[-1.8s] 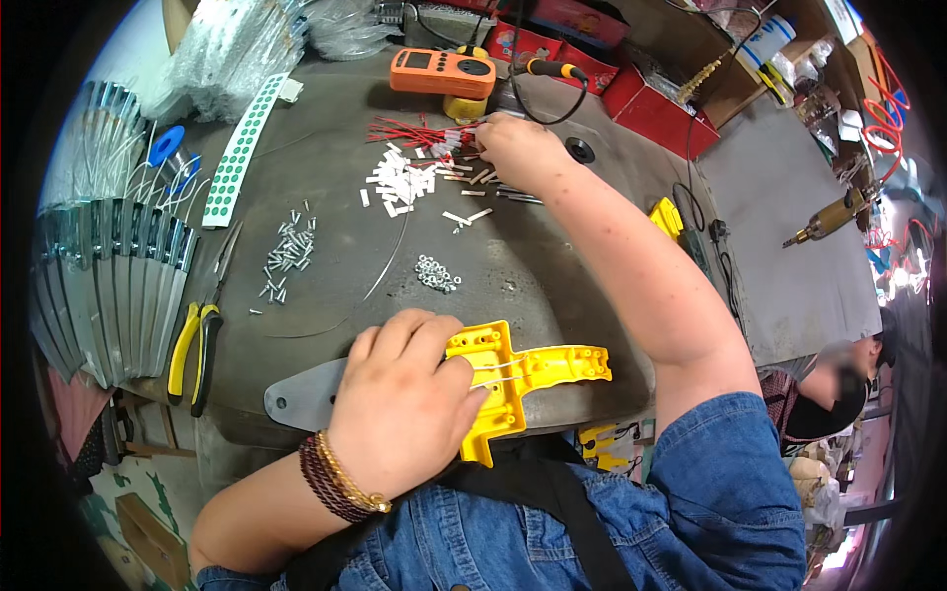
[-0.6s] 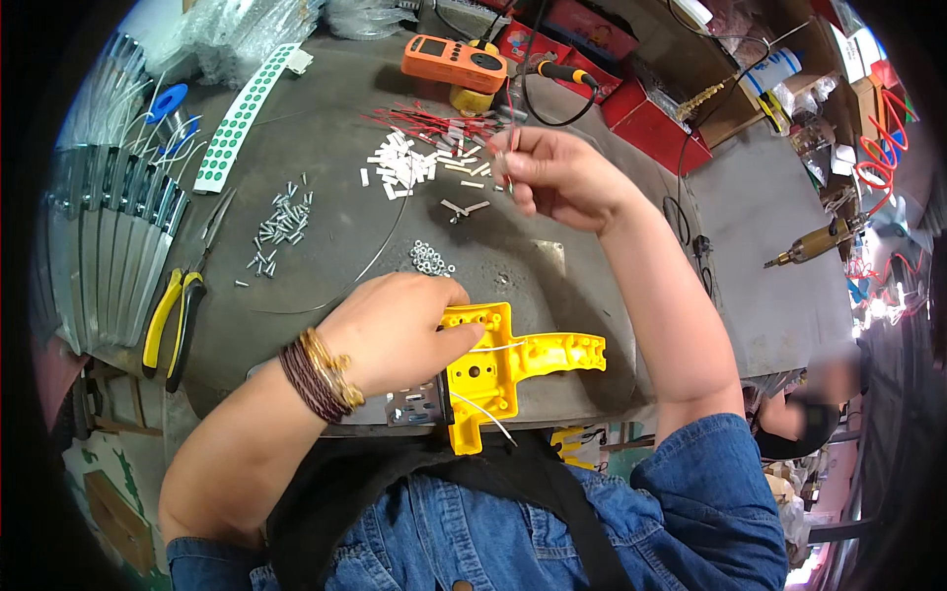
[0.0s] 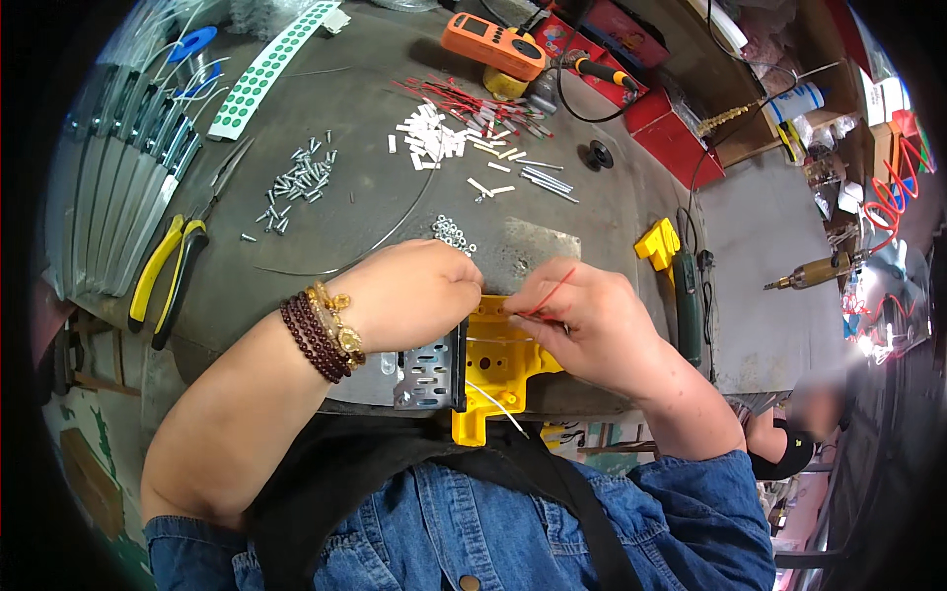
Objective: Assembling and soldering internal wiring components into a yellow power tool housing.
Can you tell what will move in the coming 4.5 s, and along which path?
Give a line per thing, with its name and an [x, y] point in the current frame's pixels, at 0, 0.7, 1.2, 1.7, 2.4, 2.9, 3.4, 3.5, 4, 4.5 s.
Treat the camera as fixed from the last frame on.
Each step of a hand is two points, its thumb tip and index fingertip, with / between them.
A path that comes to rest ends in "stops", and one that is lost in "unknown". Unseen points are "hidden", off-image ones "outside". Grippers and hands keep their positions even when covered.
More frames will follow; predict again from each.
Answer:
yellow plastic housing with metal plate: [485, 363] [487, 375] [490, 382] [494, 383] [491, 388] [490, 370] stops
small indicator lamp with red and black wires: [550, 294] [557, 265] [529, 286] [537, 281] [521, 270] [546, 264] stops
small indicator lamp with red and black wires: [545, 316] [584, 261] [542, 272] [562, 266] [540, 267] [552, 302] [552, 350] [576, 355] [567, 376] [531, 349]
left hand: [468, 296]/[466, 295] [475, 302]/[467, 311] [480, 321]/[472, 312] [477, 318]/[469, 316] [534, 348]/[477, 316] [480, 389]/[464, 305] [480, 386]/[465, 298] [482, 387]/[466, 299] [485, 387]/[462, 303] [487, 383]/[451, 326]
right hand: [519, 327]/[520, 314] [511, 321]/[501, 317] [514, 340]/[504, 321] [516, 327]/[502, 316] [505, 331]/[499, 318] [584, 276]/[570, 275] [531, 357]/[524, 344] [528, 362]/[518, 350] [517, 344]/[503, 327] [517, 331]/[502, 316]

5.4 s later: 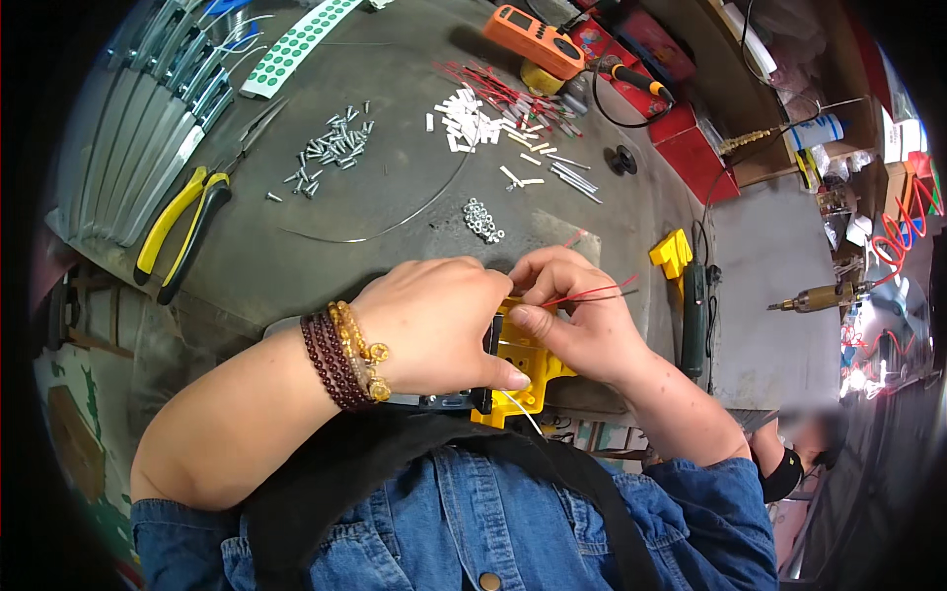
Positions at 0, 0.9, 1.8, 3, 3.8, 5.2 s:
yellow plastic housing with metal plate: [515, 361] [512, 372] [550, 365] [525, 379] stops
small indicator lamp with red and black wires: [562, 250] [562, 250] [567, 279] [605, 261] [597, 263] [597, 255]
small indicator lamp with red and black wires: [579, 297] [529, 287] [543, 290] [605, 286] [605, 291] hidden
left hand: [506, 383]/[483, 309] [514, 326]/[470, 297] [514, 269]/[507, 263] [501, 267]/[497, 245] [482, 273]/[484, 264] [472, 310]/[470, 301]
right hand: [515, 320]/[532, 311] [484, 324]/[487, 317] [570, 291]/[582, 284] [501, 308]/[507, 270] [501, 304]/[500, 295] [540, 299]/[527, 285]

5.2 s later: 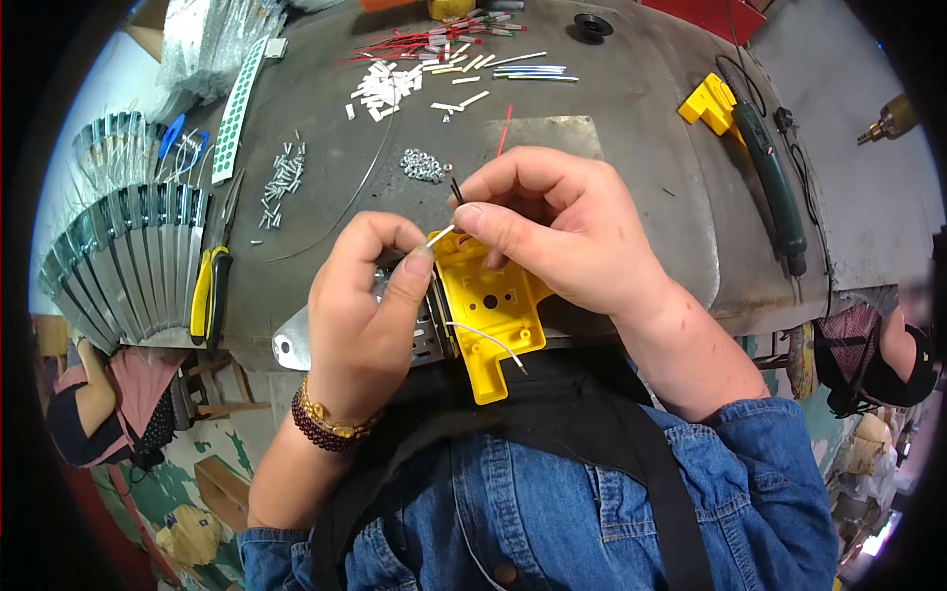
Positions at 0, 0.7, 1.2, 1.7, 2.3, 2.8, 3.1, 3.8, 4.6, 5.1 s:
small indicator lamp with red and black wires: [503, 136] [499, 148] [500, 150] [501, 139] [495, 169] [494, 159] [503, 173] [523, 171] [507, 180] [495, 163]
small indicator lamp with red and black wires: hidden [578, 175] [582, 176] [585, 183] [588, 191] [588, 197] [539, 230] [528, 249] [546, 239] [531, 239]
short white insulating sleeve: hidden hidden hidden hidden hidden hidden hidden hidden [350, 106] [574, 228]
left hand: [419, 258]/[415, 250] [426, 246]/[421, 232] [431, 250]/[423, 241] [433, 254]/[427, 244] [473, 298]/[463, 286] [479, 275]/[462, 264] [482, 298]/[479, 281] [505, 287]/[486, 280] [499, 288]/[498, 266] [489, 267]/[485, 252]
right hand: [470, 217]/[465, 207] [455, 259]/[453, 249] [461, 255]/[455, 248] [487, 239]/[473, 209] [510, 274]/[519, 257] [502, 272]/[513, 247] [518, 284]/[532, 277] [536, 282]/[552, 277] [363, 108]/[378, 93] [564, 240]/[558, 213]

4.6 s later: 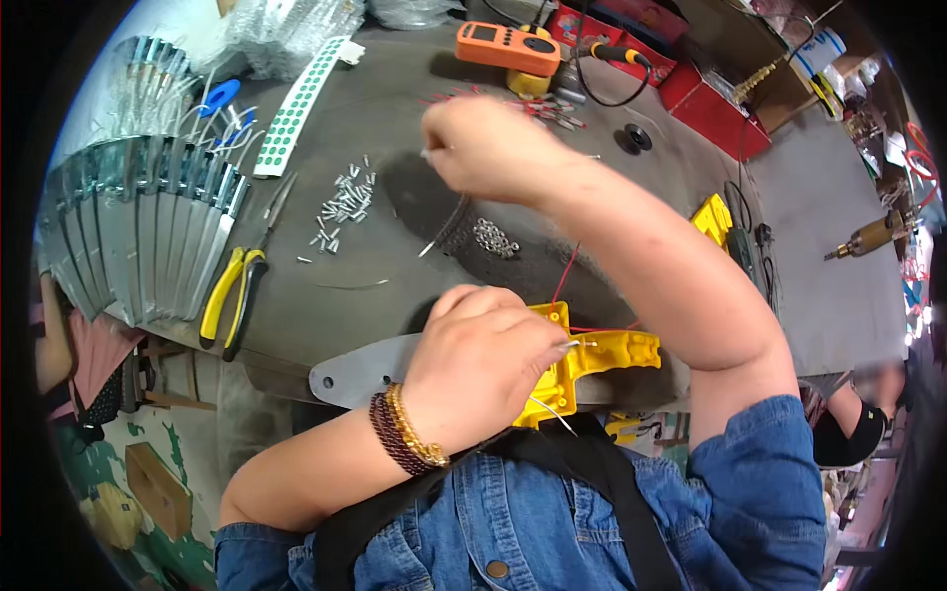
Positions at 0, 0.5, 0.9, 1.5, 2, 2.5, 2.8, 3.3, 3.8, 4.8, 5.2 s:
yellow plastic housing with metal plate: [543, 372] [550, 371] [550, 372] [543, 372] [540, 372] [558, 395] stops
small indicator lamp with red and black wires: [565, 272] [563, 258] [562, 259] [566, 258] [564, 250] [562, 252] [563, 255] [545, 273] [584, 273] stops
small indicator lamp with red and black wires: [595, 328] [586, 327] [579, 328] hidden hidden hidden hidden [562, 315] [555, 315] [569, 360] [579, 364]
short white insulating sleeve: [426, 154] [612, 321] [596, 321] [562, 329] [557, 331] [553, 333] [557, 334] [502, 268] [556, 314] stops
left hand: [549, 359]/[554, 343] [548, 343]/[546, 331] [547, 342]/[546, 330] [545, 344]/[551, 320] [521, 342]/[552, 279] [540, 338]/[540, 330] [543, 345]/[546, 334] [514, 289]/[502, 255] [526, 405]/[535, 394] [542, 374]/[544, 366] [542, 378]/[549, 366]
right hand: [441, 162]/[454, 150] [612, 332]/[612, 312] [601, 334]/[602, 318] [585, 339]/[583, 323] [562, 340]/[561, 327] [576, 326]/[586, 323] [578, 334]/[583, 328] [578, 278]/[569, 261] [582, 330]/[585, 316] [595, 374]/[585, 353] [584, 371]/[590, 359]

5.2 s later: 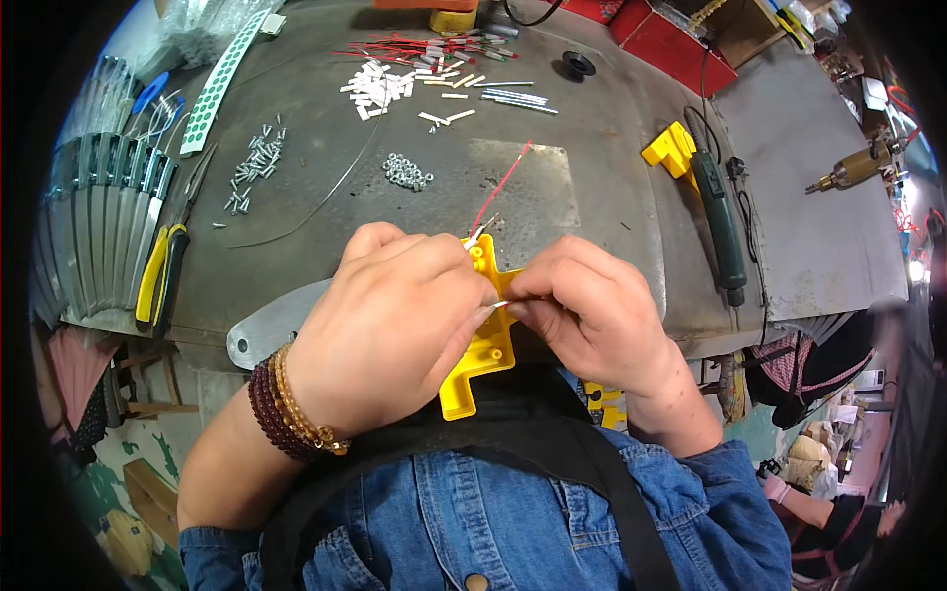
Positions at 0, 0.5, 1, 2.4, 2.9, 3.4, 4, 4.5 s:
yellow plastic housing with metal plate: [482, 337] [482, 337] [482, 337] [437, 349] [440, 278] stops
small indicator lamp with red and black wires: [511, 301] [506, 312] [490, 307] hidden hidden hidden hidden hidden
black power cord with plug: [752, 232] [752, 232] [752, 232] [826, 232] [750, 160] [690, 222] [648, 203] [658, 211]
cream insulating sleeve: hidden hidden hidden hidden [510, 107] [510, 107] [447, 115] hidden
left hand: [465, 321]/[471, 305] [473, 327]/[480, 309] [468, 317]/[454, 307] [365, 402]/[370, 267] [713, 404]/[704, 300] [510, 379]/[506, 364] [440, 118]/[421, 108] [392, 208]/[395, 190]
right hand: [520, 312]/[523, 294] [522, 318]/[529, 308] [530, 340]/[536, 315] [835, 239]/[825, 219] [895, 209]/[892, 115] [571, 350]/[581, 313] [519, 371]/[538, 351] [528, 336]/[515, 324]

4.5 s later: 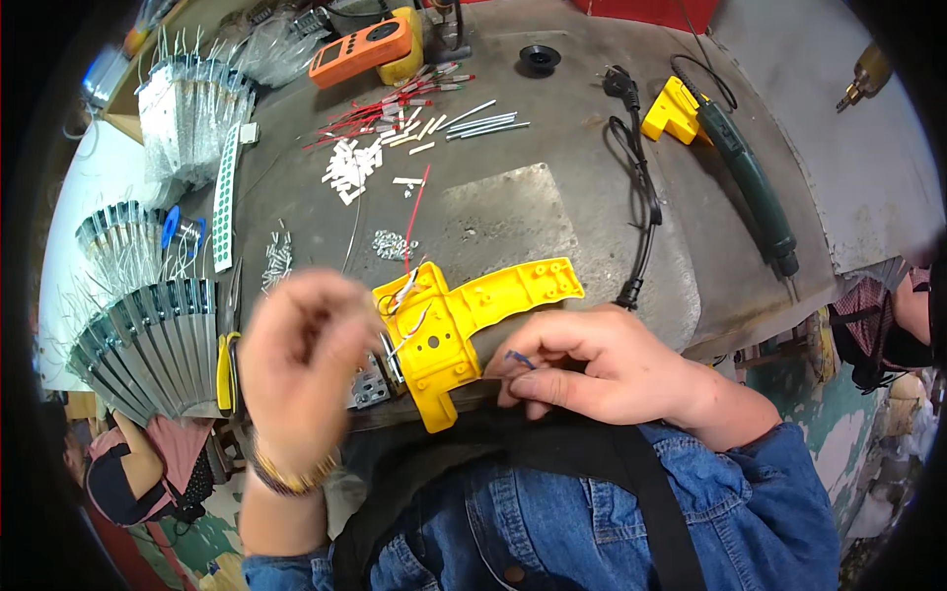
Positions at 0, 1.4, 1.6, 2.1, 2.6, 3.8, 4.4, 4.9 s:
black power cord with plug: [651, 207] [602, 245] [581, 248] [586, 229] [528, 239] [426, 291] [429, 311] [471, 276]
left hand: [361, 308]/[357, 293] [481, 431]/[483, 428] [489, 435]/[498, 425] [414, 440]/[399, 436] [415, 337]/[408, 332] [425, 364]/[418, 358] [427, 373]/[417, 365] [441, 375]/[427, 371]
right hand: [517, 389]/[507, 377] [518, 436]/[477, 353] [520, 447]/[467, 339] [514, 389]/[516, 383] [451, 329]/[457, 323] [481, 367]/[476, 352] [470, 365]/[458, 346] [482, 374]/[469, 364]

